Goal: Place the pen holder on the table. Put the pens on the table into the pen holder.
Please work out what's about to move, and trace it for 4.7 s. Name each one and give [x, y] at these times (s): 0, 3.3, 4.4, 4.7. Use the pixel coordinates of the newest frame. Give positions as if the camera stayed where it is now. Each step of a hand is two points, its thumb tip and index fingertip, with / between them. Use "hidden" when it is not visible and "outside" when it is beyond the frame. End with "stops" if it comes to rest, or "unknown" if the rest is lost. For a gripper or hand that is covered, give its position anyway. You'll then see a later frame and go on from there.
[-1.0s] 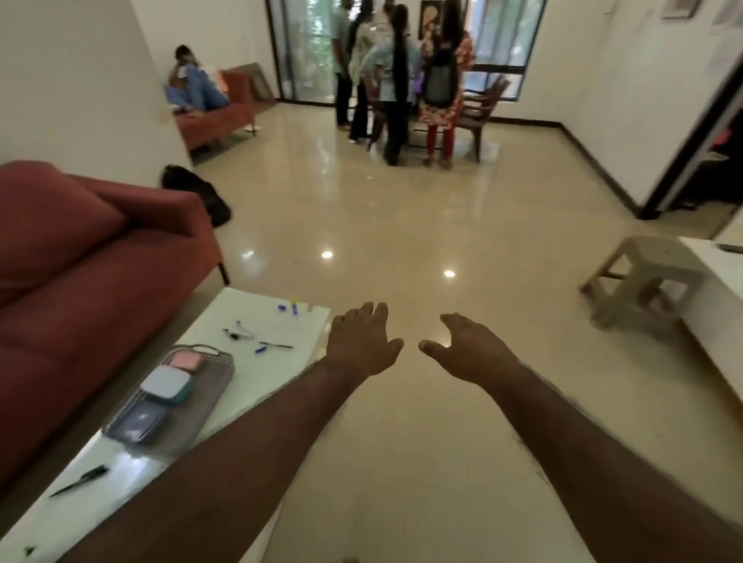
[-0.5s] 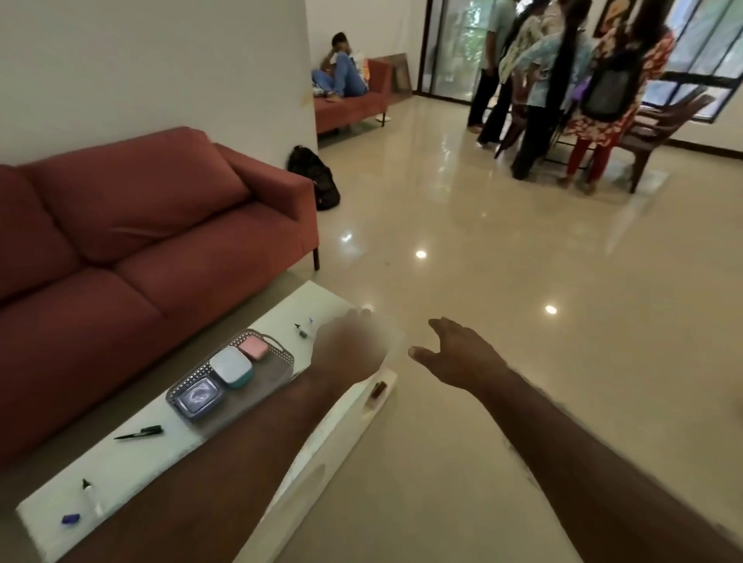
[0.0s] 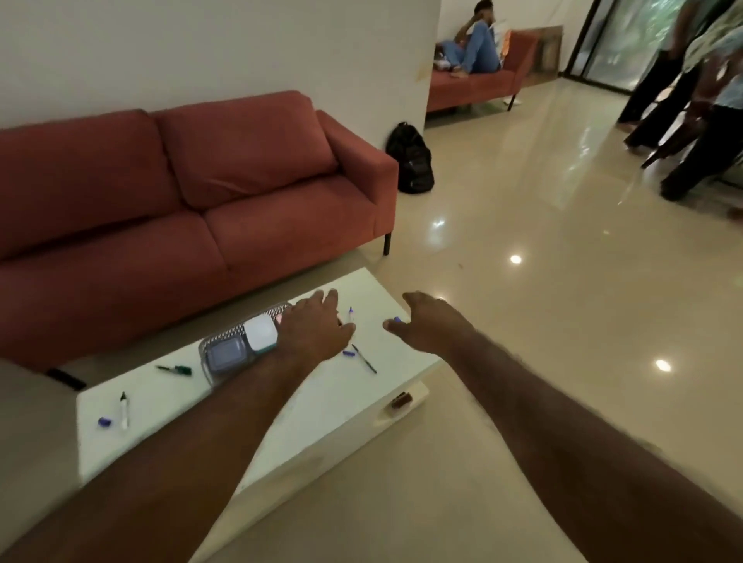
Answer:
pink compartment pen holder: [401, 400] [366, 376] [305, 381] [305, 381]
left hand: [353, 322]/[332, 287] [311, 391]/[305, 396] [293, 402]/[296, 415] [351, 384]/[350, 390]
right hand: [386, 321]/[407, 298] [384, 377]/[387, 384] [352, 357]/[357, 361] [363, 364]/[371, 358]

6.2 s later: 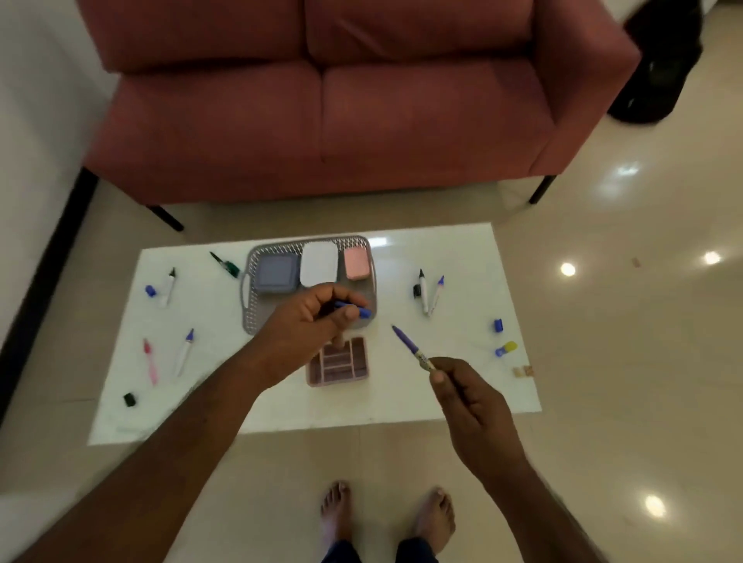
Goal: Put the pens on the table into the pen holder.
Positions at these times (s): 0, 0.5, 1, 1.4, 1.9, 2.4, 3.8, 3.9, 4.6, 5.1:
blue ballpoint pen: [417, 352] [237, 284] [77, 290] [84, 305] [194, 346] [325, 322] [325, 331] [327, 334] [323, 343] [323, 343]
slim blue pen cap: [355, 310] [49, 139] outside [3, 217] [166, 327] [335, 309] [321, 324] [323, 328] [312, 331] [312, 331]
left hand: [353, 312]/[364, 309] [43, 124]/[103, 133] outside/[33, 132] [48, 211]/[61, 227] [189, 345]/[217, 329] [285, 407]/[261, 380] [340, 405]/[282, 368] stops
right hand: [436, 373]/[423, 374] [314, 329]/[285, 344] [161, 369]/[178, 341] [111, 334]/[96, 358] [197, 363]/[183, 380] [328, 318]/[332, 312] [320, 329]/[324, 327] [322, 332]/[326, 329] [356, 318]/[355, 313] [438, 293]/[440, 299]

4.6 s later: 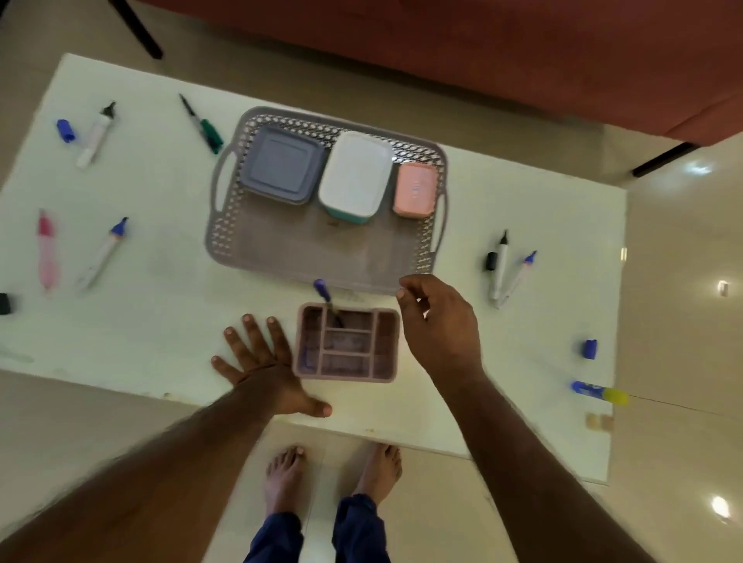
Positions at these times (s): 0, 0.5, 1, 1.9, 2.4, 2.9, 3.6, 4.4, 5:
white marker with blue tip: [517, 279] [517, 279] [520, 268] [599, 328] [515, 301] [440, 311] [398, 321] [362, 357] [411, 317]
blue marker cap: [589, 348] [589, 348] [589, 348] [533, 313] [497, 291] [396, 302] [349, 302] [352, 338] [436, 283]
right hand: [405, 291]/[402, 280] [534, 280]/[529, 288] [523, 271]/[533, 277] [583, 352]/[601, 346] [495, 296]/[496, 289] [395, 302]/[404, 301] [400, 322]/[385, 332] [365, 355]/[345, 376] [415, 304]/[421, 299]

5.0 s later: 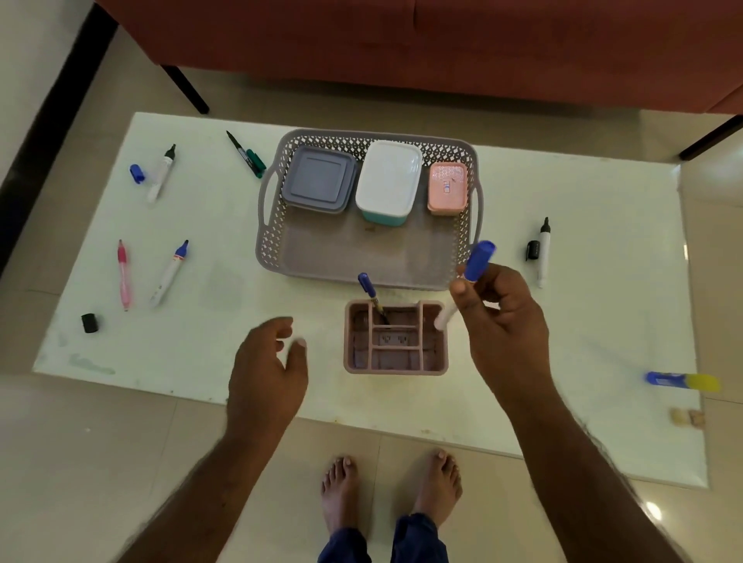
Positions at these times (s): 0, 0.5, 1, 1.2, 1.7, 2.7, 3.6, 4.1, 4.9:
white marker with blue tip: [457, 298] [435, 308] stops
blue marker cap: [479, 260] [440, 295] [443, 302] stops
blue and yellow highlighter: [683, 381] [683, 381] [683, 381] [683, 381] [683, 381] [605, 341] [396, 328] [379, 330] [381, 331]
white marker with black tip: [543, 252] [543, 252] [543, 252] [543, 252] [543, 252] [543, 252] hidden hidden [546, 232]
left hand: [301, 340]/[287, 319] [357, 384]/[340, 320] [355, 386]/[337, 321] [355, 386]/[335, 321] [346, 395]/[334, 339] [482, 415]/[471, 373] [381, 387]/[317, 323] [385, 384]/[322, 324] [552, 358]/[520, 284]
right hand: [460, 282]/[466, 278] [433, 307]/[437, 297] [436, 310]/[438, 296] [435, 310]/[446, 282] [539, 365]/[556, 355] [599, 340]/[622, 326] [387, 332]/[384, 317] [380, 335]/[381, 318] [532, 242]/[551, 237]

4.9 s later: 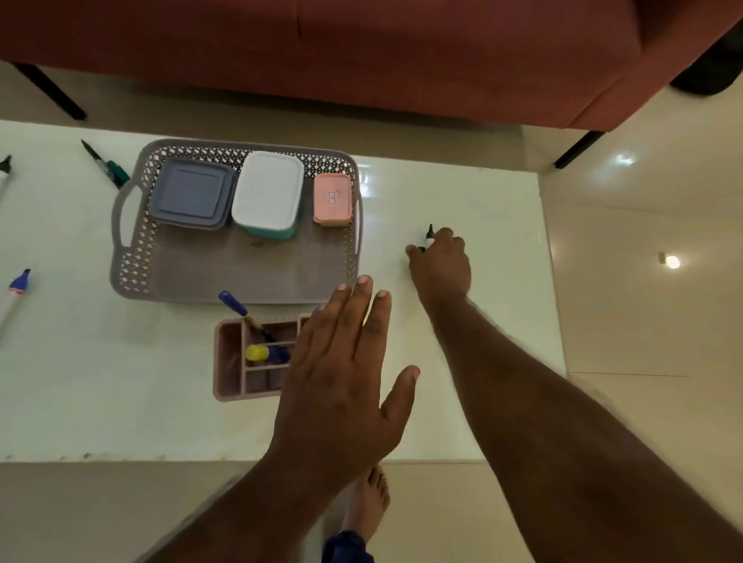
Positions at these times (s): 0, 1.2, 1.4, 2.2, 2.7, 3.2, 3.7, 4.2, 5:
white marker with black tip: [430, 238] [424, 308] [435, 309] hidden hidden hidden hidden hidden hidden
left hand: [408, 367]/[376, 295] [356, 409]/[325, 348] [340, 415]/[310, 354] unknown
right hand: [414, 249]/[434, 243] [430, 327]/[433, 316] [432, 321]/[436, 313] unknown

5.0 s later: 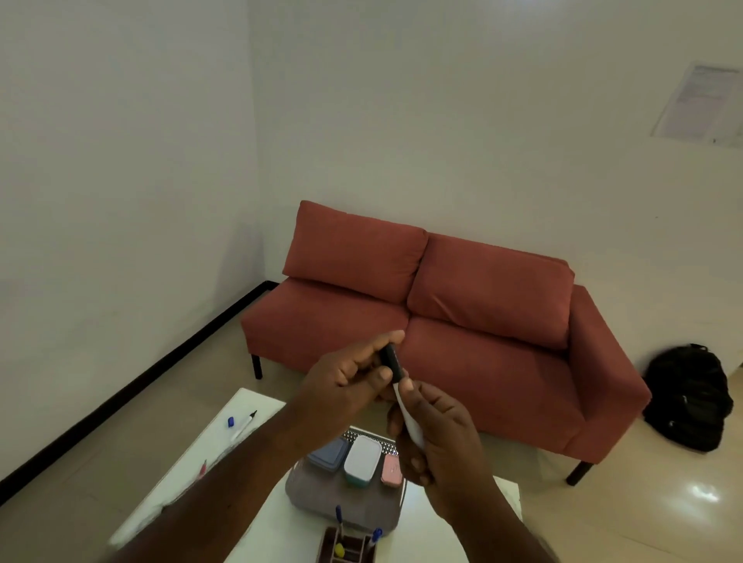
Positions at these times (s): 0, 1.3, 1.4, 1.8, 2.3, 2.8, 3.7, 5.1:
white marker with black tip: [407, 412] [367, 530] [366, 536] [368, 550] stops
black marker cap: [390, 362] [381, 530] [379, 536] [375, 553] [376, 546] stops
white marker with blue tip: [226, 488] [226, 488] [226, 488] [226, 488] [226, 488] [226, 488] [233, 477] [246, 451]
left hand: [388, 370]/[400, 331] [257, 531]/[257, 517] [258, 550]/[258, 531] outside/[269, 559] [292, 557]/[292, 528] [280, 508]/[274, 488] [170, 493]/[163, 488] [228, 437]/[237, 429]
right hand: [406, 384]/[393, 415] [366, 529]/[371, 521] [365, 534]/[370, 530] [366, 547]/[372, 547] [369, 549]/[384, 547] [303, 519]/[314, 507] [211, 490]/[221, 486] [245, 447]/[246, 450]

